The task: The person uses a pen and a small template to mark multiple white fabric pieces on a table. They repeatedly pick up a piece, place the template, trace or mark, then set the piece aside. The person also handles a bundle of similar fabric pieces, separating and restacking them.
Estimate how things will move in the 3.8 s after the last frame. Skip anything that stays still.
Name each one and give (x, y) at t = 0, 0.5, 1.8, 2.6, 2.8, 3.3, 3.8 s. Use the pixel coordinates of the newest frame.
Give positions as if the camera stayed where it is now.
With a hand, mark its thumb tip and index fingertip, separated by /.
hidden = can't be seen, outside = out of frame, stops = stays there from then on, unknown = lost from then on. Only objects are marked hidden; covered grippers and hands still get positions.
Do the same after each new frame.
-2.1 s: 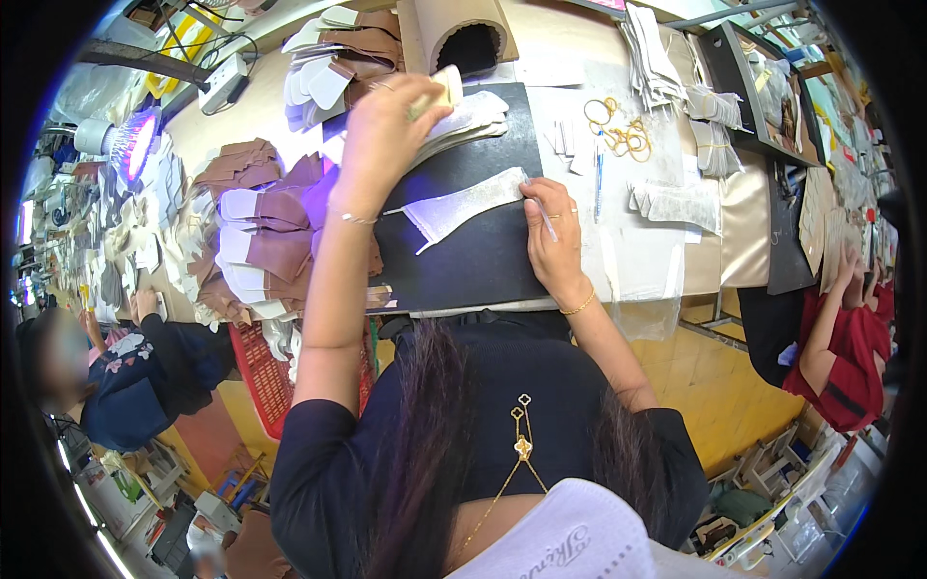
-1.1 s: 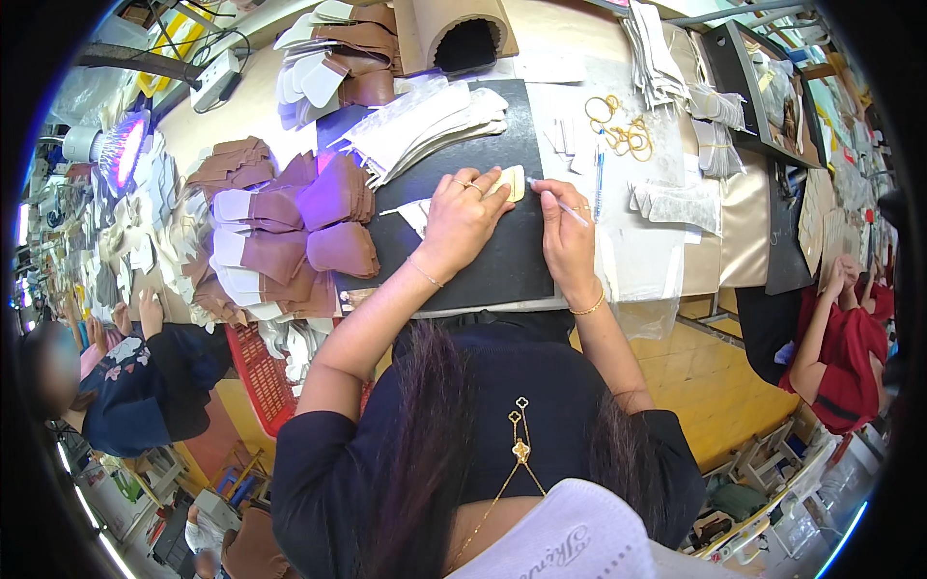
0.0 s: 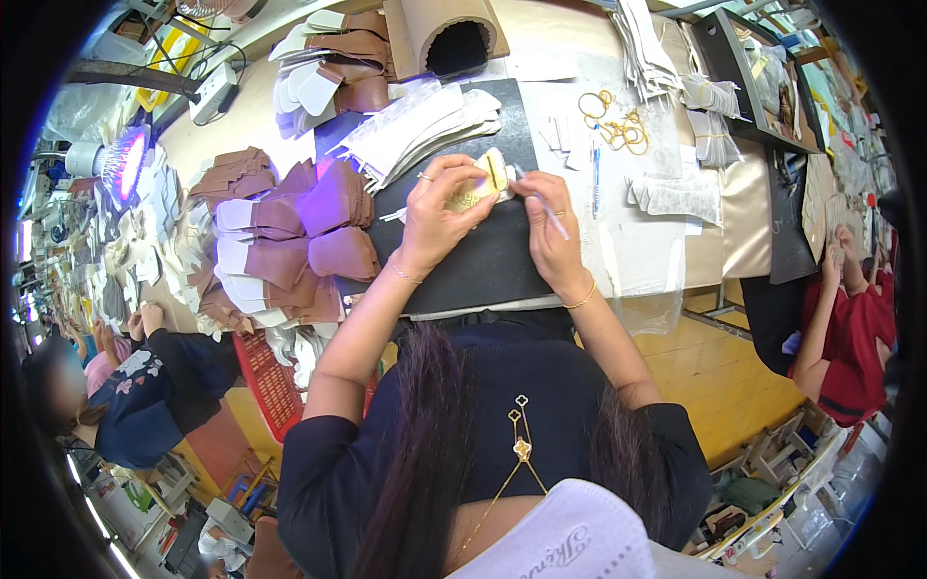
yellow card template: (475, 184) (422, 96) (487, 189) (466, 116) (439, 108) (496, 232) (496, 229)
thin white marking pen: (552, 216) (537, 215) (533, 209) (583, 203) (588, 208) (579, 205) (569, 213)
white fabric piece: (500, 191) (453, 209) (415, 221) (375, 182) hidden hidden hidden
left hand: (491, 197)/(481, 174) (436, 114)/(424, 93) (500, 204)/(497, 188) (477, 139)/(470, 112) (456, 122)/(443, 100) (409, 90)/(396, 83) (412, 98)/(404, 84)
right hand: (521, 197)/(517, 185) (510, 198)/(508, 184) (513, 194)/(511, 190) (555, 188)/(544, 183) (563, 186)/(549, 176) (535, 193)/(553, 194) (534, 192)/(547, 194)

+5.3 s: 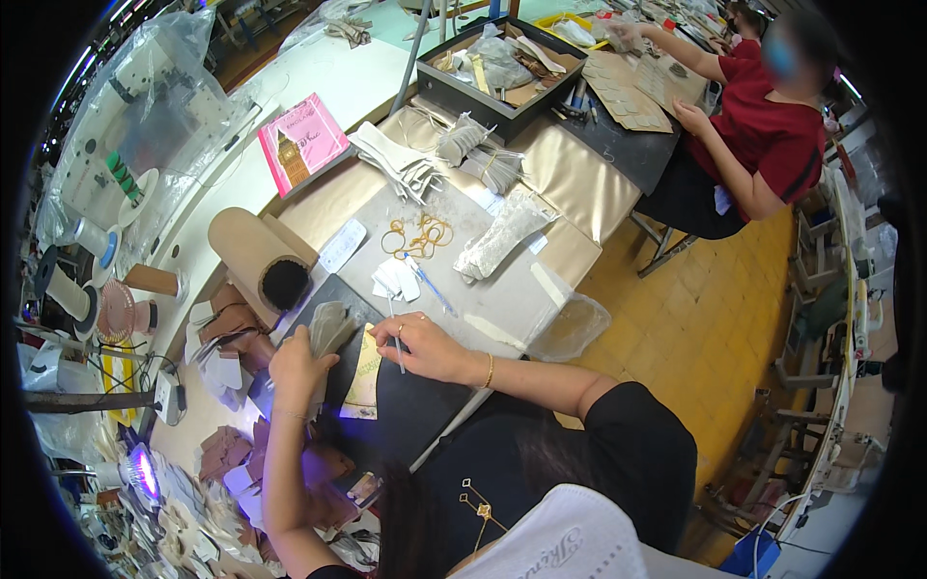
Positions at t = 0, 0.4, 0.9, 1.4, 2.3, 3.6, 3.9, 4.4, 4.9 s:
yellow card template: (365, 376) (366, 375) (366, 374) (366, 375) (368, 399) (359, 364) (343, 369) (319, 342) (288, 357)
thin white marking pen: (398, 349) (402, 354) (404, 353) (401, 355) (353, 307) hidden hidden hidden hidden
stack of white fabric pieces: (329, 340) (322, 359) (306, 335) (312, 340) (297, 372) (550, 261) stops
bundle of grey-white fabric pieces: (395, 162) (395, 162) (395, 162) (395, 162) (395, 162) (377, 146) (385, 145) (391, 135) (351, 196)
left hand: (335, 361)/(303, 341) (336, 358)/(311, 331) (321, 361)/(279, 308) (321, 358)/(297, 339) (301, 385)/(244, 358) (382, 390)/(376, 362) (375, 387)/(364, 361) (345, 369)/(338, 336) (346, 321)/(303, 295)
right hand: (381, 351)/(383, 342) (384, 356)/(386, 347) (387, 354)/(390, 346) (387, 357)/(390, 349) (362, 381)/(344, 288) (389, 180)/(385, 157) (389, 150)/(388, 132) (393, 147)/(391, 124) (355, 192)/(351, 150)

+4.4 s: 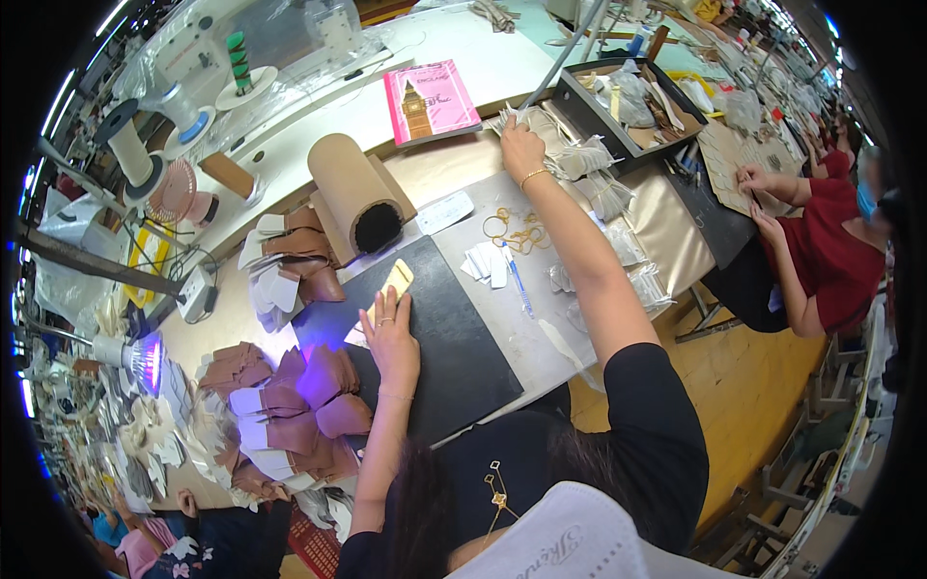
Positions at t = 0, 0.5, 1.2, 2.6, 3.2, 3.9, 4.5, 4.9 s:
yellow card template: (385, 295) (361, 302) stops
thin white marking pen: hidden hidden (454, 325) (448, 350) (510, 272) (470, 313) (522, 331) (445, 319)
bundle of grey-white fabric pieces: (514, 127) (486, 170) (411, 371) (384, 378) (353, 385) (368, 380) (417, 388) (418, 395)
grey-white fabric piece: hidden hidden hidden (411, 365) (477, 340) (438, 350) (486, 365) (473, 389)
left hand: (398, 329)/(404, 296) (439, 285)/(398, 245) (407, 360)/(439, 339) (400, 376)/(396, 338) (375, 384)/(380, 356) (383, 379)/(390, 346) (423, 378)/(443, 355) (399, 405)/(429, 380)
right hand: (512, 139)/(517, 117) (494, 168)/(492, 127) (425, 338)/(417, 292) (414, 356)/(418, 336) (482, 281)/(497, 273) (436, 329)/(440, 309) (488, 342)/(493, 327) (409, 339)/(414, 319)

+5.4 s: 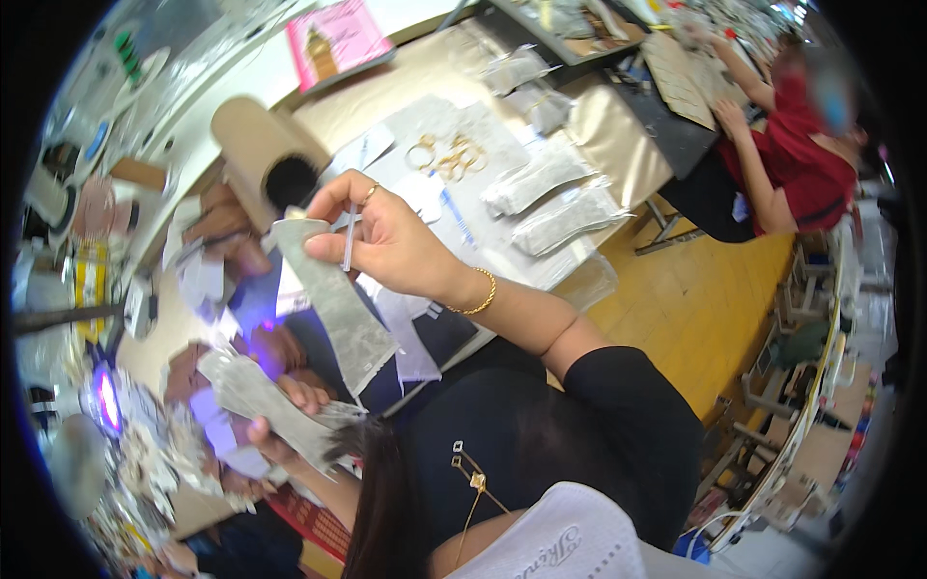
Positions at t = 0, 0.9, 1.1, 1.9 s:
thin white marking pen: (349, 236) (410, 284) (398, 248) (383, 329)
bundle of grey-white fabric pieces: (272, 408) (318, 372) (322, 368) (321, 361)
grey-white fabric piece: (336, 301) (402, 346) (409, 320) (323, 282)
left hand: (255, 423)/(260, 354) (305, 370)/(326, 342) (315, 369)/(325, 337) (362, 380)/(329, 327)
right hand: (313, 255)/(317, 225) (397, 305)/(394, 287) (367, 271)/(371, 262) (366, 352)/(346, 349)

